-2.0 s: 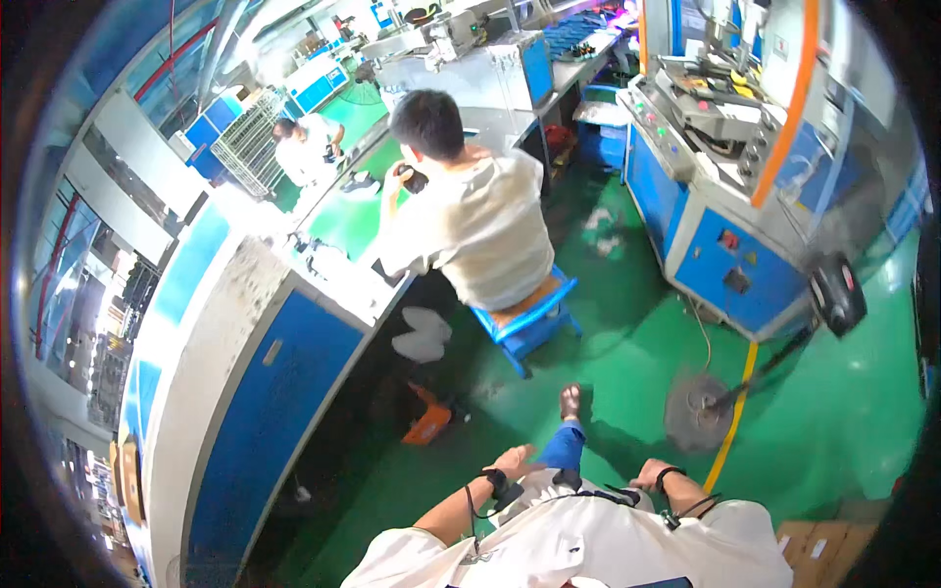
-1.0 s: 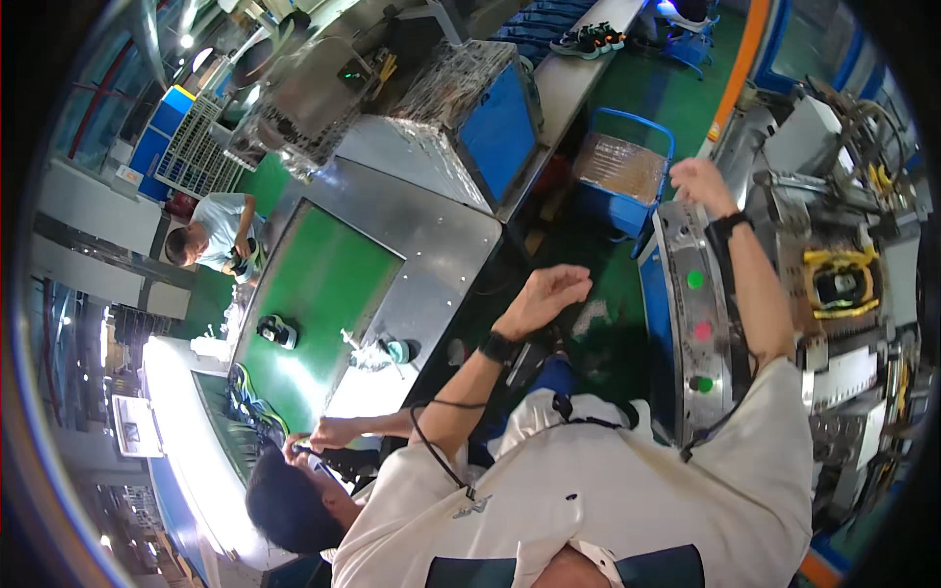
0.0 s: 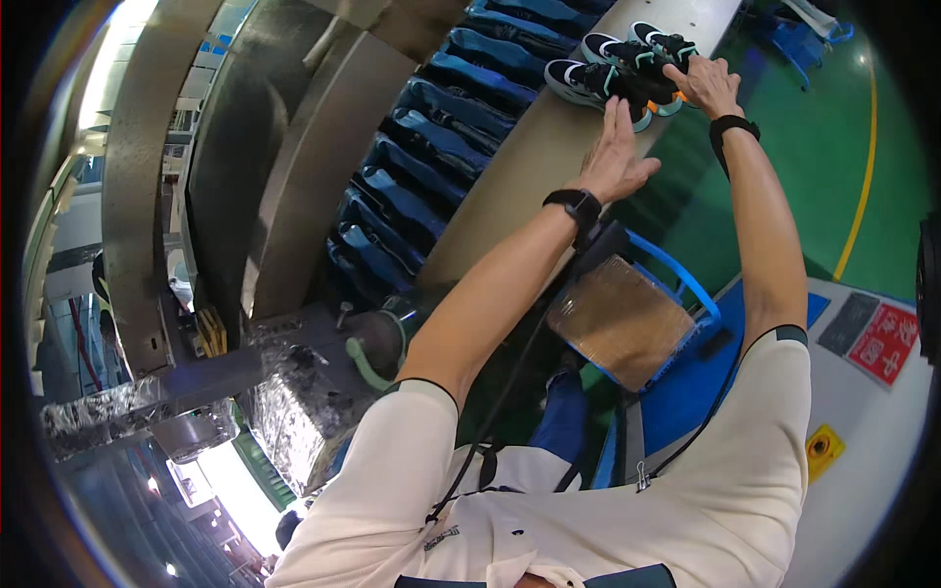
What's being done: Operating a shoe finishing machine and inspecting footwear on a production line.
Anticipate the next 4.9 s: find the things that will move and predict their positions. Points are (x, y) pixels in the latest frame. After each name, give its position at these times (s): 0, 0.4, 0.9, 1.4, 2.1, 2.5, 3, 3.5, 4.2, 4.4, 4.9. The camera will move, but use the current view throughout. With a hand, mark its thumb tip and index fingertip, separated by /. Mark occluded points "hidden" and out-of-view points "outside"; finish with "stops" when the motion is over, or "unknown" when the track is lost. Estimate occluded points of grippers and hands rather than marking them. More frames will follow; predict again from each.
black sneaker with green-blue sole: hidden hidden hidden (98, 346) (88, 369) outside outside outside outside outside outside
small black shoe with orange heel: (593, 87) (574, 127) (476, 271) (506, 248) stops
pair of small black shoes with orange heels: (644, 56) (613, 82) (548, 186) (555, 194) (436, 321) (495, 295) (559, 267) stops
left hand: (654, 163)/(617, 98) (615, 176)/(607, 164) (540, 355)/(520, 311) (108, 374)/(93, 365) (110, 402)/(90, 414) outside outside outside outside outside outside
right hand: (665, 72)/(691, 70) (649, 105)/(652, 94) (573, 213)/(581, 207) (545, 260)/(551, 239) (299, 514)/(291, 502) outside outside outside outside outside unknown

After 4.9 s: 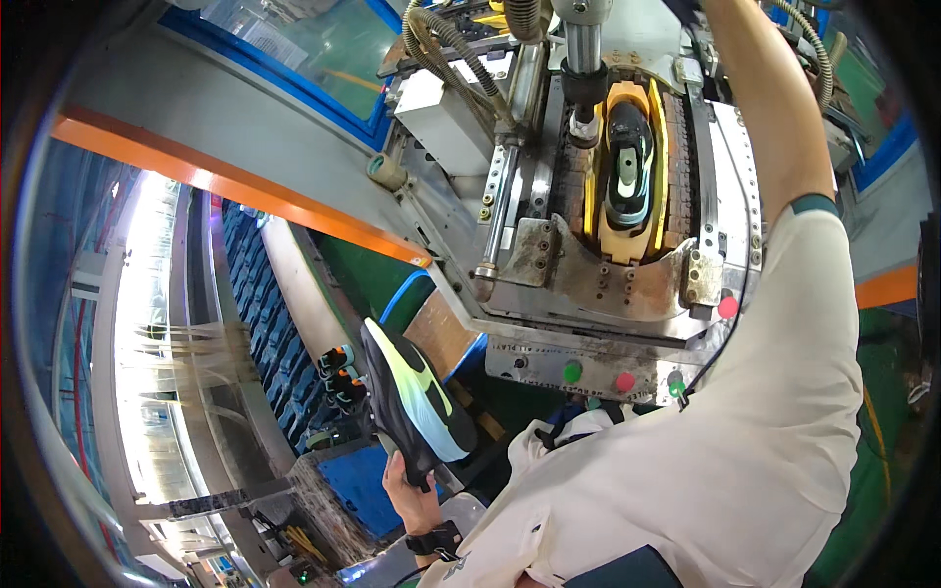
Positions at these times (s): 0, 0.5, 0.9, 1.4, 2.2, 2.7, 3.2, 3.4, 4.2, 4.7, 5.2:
black sneaker with green-blue sole: (413, 400) (417, 406) (429, 424) (448, 446) (444, 431) (442, 433) (444, 459) (456, 471) outside outside outside
black sneaker with green-blue sole: hidden hidden hidden hidden hidden hidden hidden hidden (228, 562) (195, 475) (223, 541)
left hand: (394, 456)/(401, 450) (403, 465)/(409, 457) (424, 489)/(413, 477) (437, 501)/(437, 492) (440, 489)/(434, 478) (428, 483)/(435, 478) (441, 509)/(442, 500) (460, 526)/(457, 513) outside outside outside/(406, 574)
right hand: outside outside outside outside (556, 353)/(555, 347) (602, 310)/(597, 299) (798, 267)/(786, 272) (723, 268)/(713, 265) (224, 503)/(219, 498) (181, 486)/(173, 468) (213, 560)/(193, 541)

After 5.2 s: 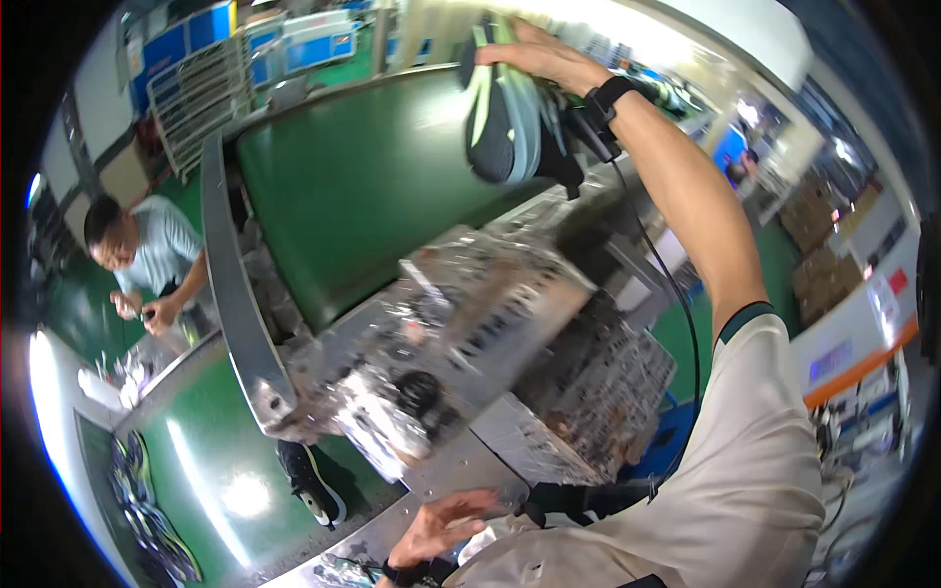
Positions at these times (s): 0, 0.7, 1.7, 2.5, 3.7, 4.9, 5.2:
black sneaker with green-blue sole: (510, 110) (795, 507) (779, 574) (767, 552) (767, 552) hidden hidden
black sneaker with green-blue sole: hidden (807, 563) (791, 551) (750, 493) (723, 515) (405, 503) (304, 423)
left hand: (482, 523)/(480, 490) (750, 524)/(756, 500) (766, 542)/(764, 541) (730, 486)/(724, 480) (708, 517)/(700, 511) (392, 513)/(392, 519) (300, 430)/(296, 435)
right hand: (484, 60)/(500, 32) (784, 534)/(800, 518) (781, 578)/(776, 587) (816, 547)/(820, 550) (833, 556)/(833, 554) (753, 372)/(752, 363) (534, 133)/(533, 98)

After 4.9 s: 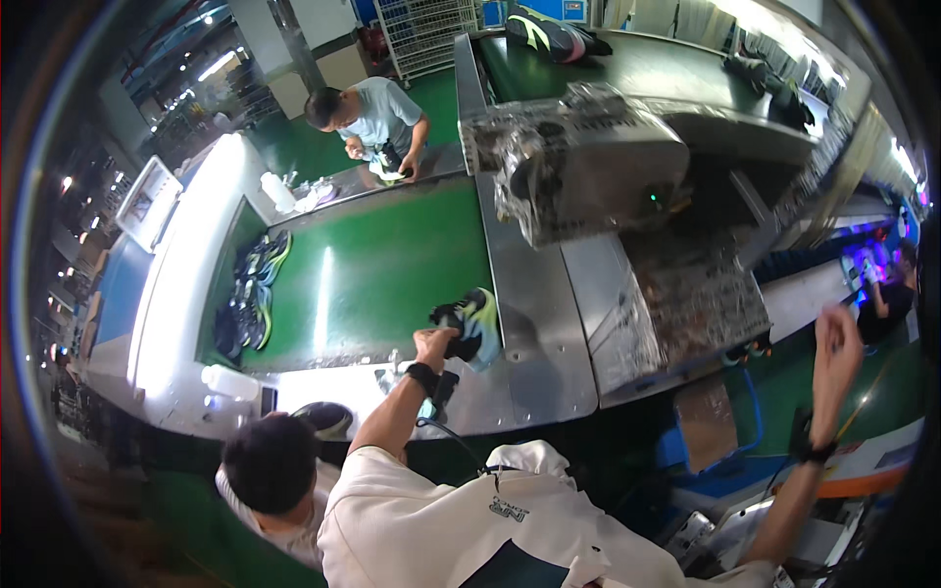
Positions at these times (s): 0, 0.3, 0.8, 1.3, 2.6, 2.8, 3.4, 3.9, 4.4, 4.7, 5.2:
black sneaker with green-blue sole: (468, 326) (432, 253) (417, 249) stops
black sneaker with green-blue sole: (556, 37) (556, 37) (541, 31) (653, 55) hidden hidden outside outside hidden hidden hidden
black sneaker with green-blue sole: hidden hidden hidden hidden outside outside outside outside (620, 581) (534, 497) (448, 296)
left hand: (453, 330)/(449, 337) (425, 255)/(419, 260) (442, 259)/(426, 253) (588, 241)/(640, 171) outside outside outside outside (576, 585)/(591, 575) (511, 497)/(511, 493) (442, 295)/(436, 296)
right hand: (821, 317)/(824, 309) (630, 41)/(633, 22) (532, 51)/(524, 17) (668, 130)/(713, 37) unknown

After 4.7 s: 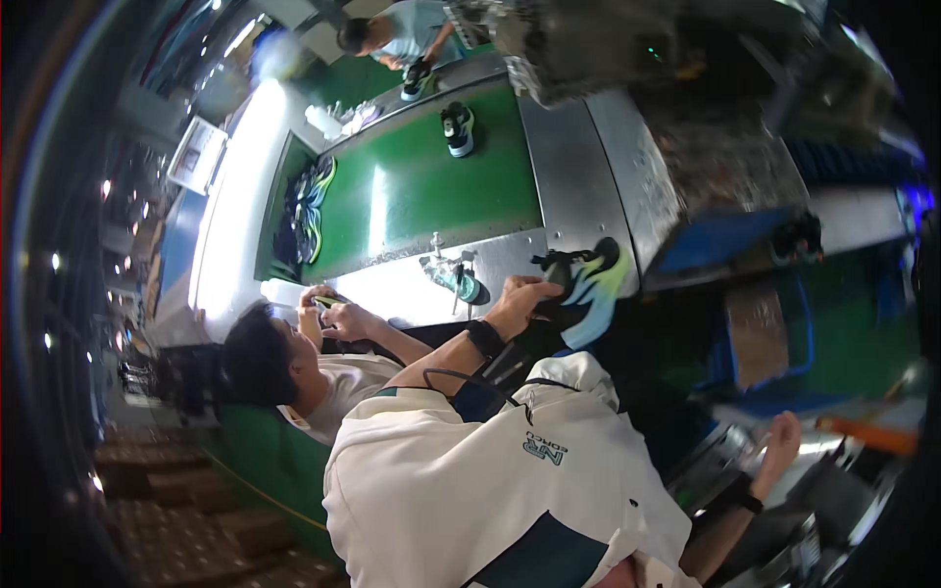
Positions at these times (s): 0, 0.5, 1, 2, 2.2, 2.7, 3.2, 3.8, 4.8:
black sneaker with green-blue sole: (582, 291) (487, 150) (475, 141) stops
black sneaker with green-blue sole: hidden hidden hidden outside outside outside outside (754, 443) (458, 210)
left hand: (559, 288)/(559, 290) (480, 149)/(476, 153) (523, 167)/(518, 160) outside/(727, 581) outside outside (759, 528)/(753, 522) (701, 405)/(699, 395) (464, 231)/(451, 233)
right hand: (781, 421)/(786, 413) outside outside outside outside outside outside (715, 514)/(722, 512) outside

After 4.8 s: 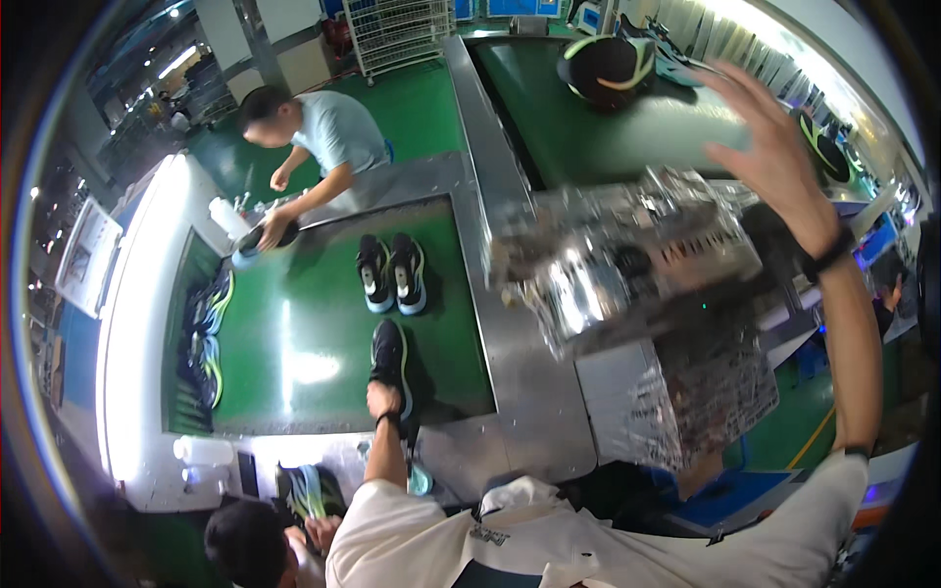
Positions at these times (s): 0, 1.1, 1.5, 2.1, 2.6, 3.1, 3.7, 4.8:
black sneaker with green-blue sole: hidden hidden hidden outside outside outside (720, 574) (705, 580)
black sneaker with green-blue sole: (606, 68) (794, 460) hidden hidden hidden outside stops
left hand: (394, 384)/(379, 383) (781, 476)/(771, 515) outside outside outside outside (717, 571)/(715, 565) (706, 573)/(700, 571)

